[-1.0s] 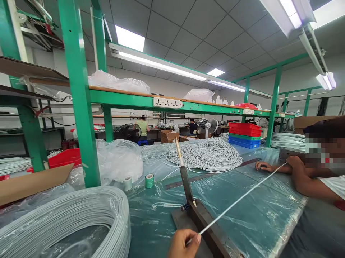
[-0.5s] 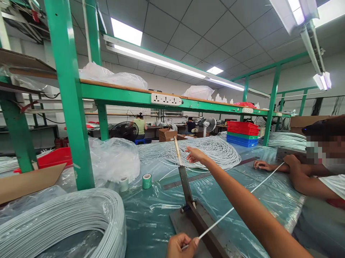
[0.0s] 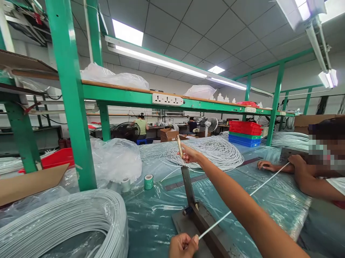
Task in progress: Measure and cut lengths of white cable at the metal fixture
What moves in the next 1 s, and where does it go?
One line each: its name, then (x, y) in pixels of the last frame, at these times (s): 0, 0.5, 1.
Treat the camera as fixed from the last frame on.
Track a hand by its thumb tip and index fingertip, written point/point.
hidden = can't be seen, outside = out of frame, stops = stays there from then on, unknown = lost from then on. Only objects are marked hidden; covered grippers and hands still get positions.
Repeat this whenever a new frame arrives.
metal cutter lever with wooden handle: (184, 166) (214, 177) (244, 218)
white cable strand: (229, 214) (234, 210) (241, 206)
left hand: (198, 232)/(194, 250) (197, 239)/(194, 254) (202, 235)/outside
right hand: (182, 142)/(178, 154) (223, 153)/(214, 172) (261, 229)/(238, 208)

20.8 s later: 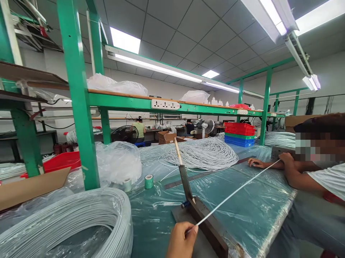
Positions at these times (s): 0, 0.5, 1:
white cable strand: (233, 193) (226, 198) (222, 201)

